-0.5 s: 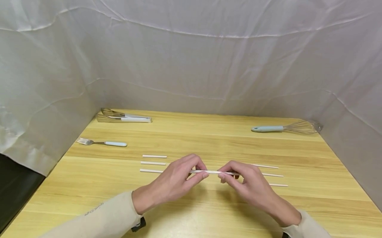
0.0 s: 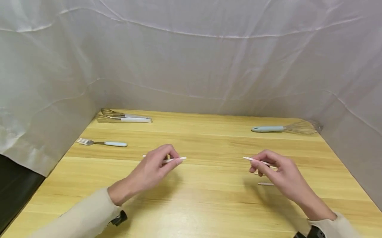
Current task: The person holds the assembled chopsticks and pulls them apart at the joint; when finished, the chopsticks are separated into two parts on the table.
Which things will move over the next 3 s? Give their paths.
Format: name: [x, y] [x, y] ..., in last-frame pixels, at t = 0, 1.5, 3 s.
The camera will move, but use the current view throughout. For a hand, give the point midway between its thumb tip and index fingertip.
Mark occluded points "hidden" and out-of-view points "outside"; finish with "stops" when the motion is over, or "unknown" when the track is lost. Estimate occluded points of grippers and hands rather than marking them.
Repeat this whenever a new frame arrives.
white chopstick handle half: [174, 159] [153, 171] [151, 179]
white chopstick tip half: [258, 161] [275, 191] [274, 193]
left hand: [183, 163] [157, 171] [157, 179]
right hand: [250, 164] [270, 192] [268, 194]

